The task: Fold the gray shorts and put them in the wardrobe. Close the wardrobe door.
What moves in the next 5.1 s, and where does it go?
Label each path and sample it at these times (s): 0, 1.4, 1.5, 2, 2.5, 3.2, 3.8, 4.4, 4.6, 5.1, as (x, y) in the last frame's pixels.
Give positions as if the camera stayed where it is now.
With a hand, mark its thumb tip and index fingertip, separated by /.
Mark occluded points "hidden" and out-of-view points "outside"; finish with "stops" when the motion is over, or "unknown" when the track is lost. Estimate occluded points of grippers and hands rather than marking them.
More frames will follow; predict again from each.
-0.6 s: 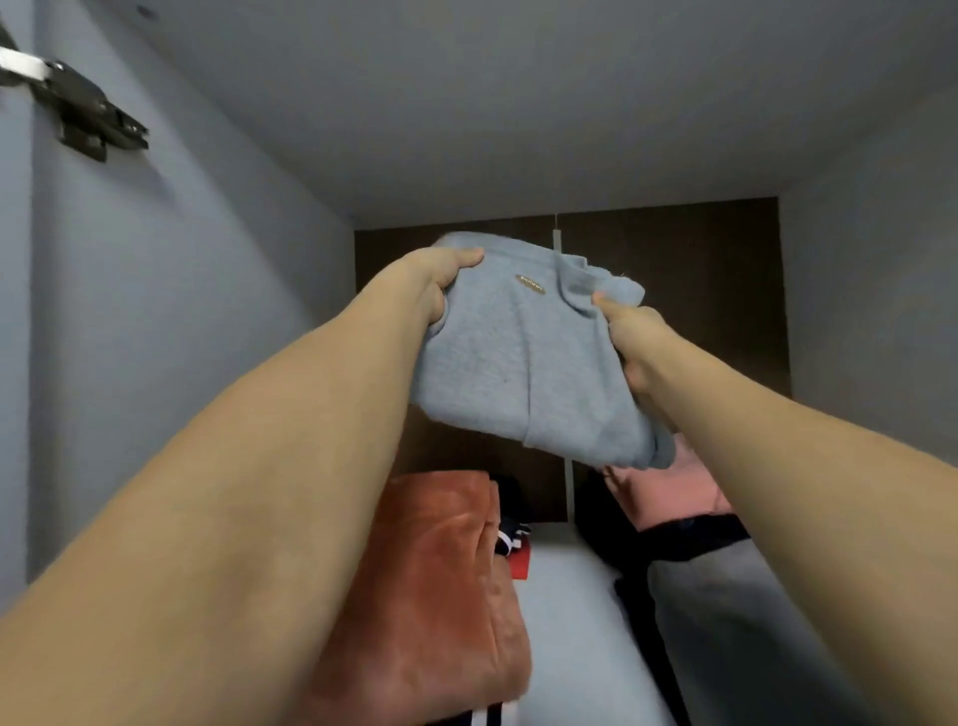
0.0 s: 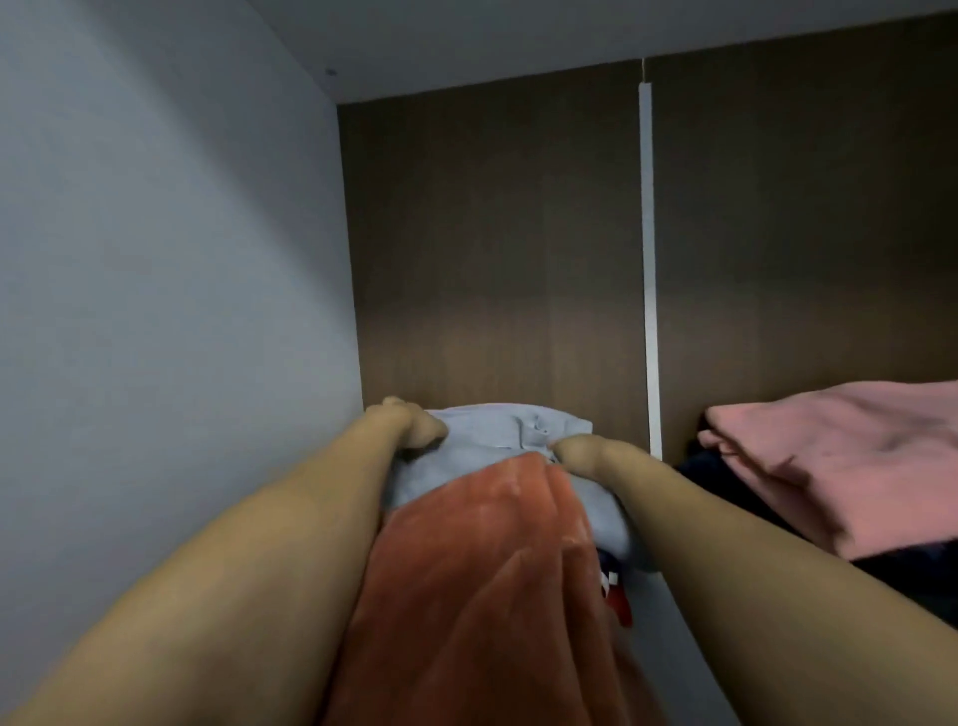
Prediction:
right hand: (535, 439)/(553, 449) (680, 497)/(633, 297) unknown

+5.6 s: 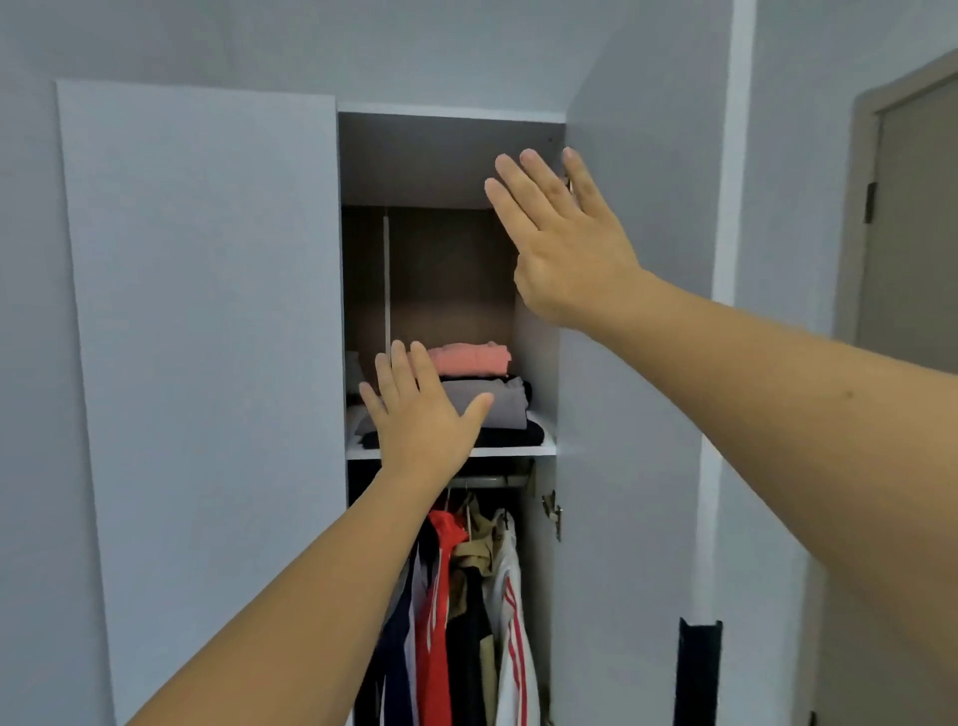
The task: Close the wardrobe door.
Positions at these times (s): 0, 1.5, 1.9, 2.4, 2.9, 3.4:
white wardrobe door with black handle: (636, 442) (477, 450) (471, 420) (474, 406) stops
left hand: (485, 387)/(413, 340) (368, 409)/(347, 330) (355, 397)/(338, 334) (359, 390)/(346, 335) (360, 389)/(346, 336) (344, 387)/(325, 339)
right hand: (528, 243)/(498, 171) (428, 427)/(423, 332) (399, 419)/(406, 338) (401, 395)/(408, 343) (404, 394)/(411, 345) (402, 402)/(416, 354)

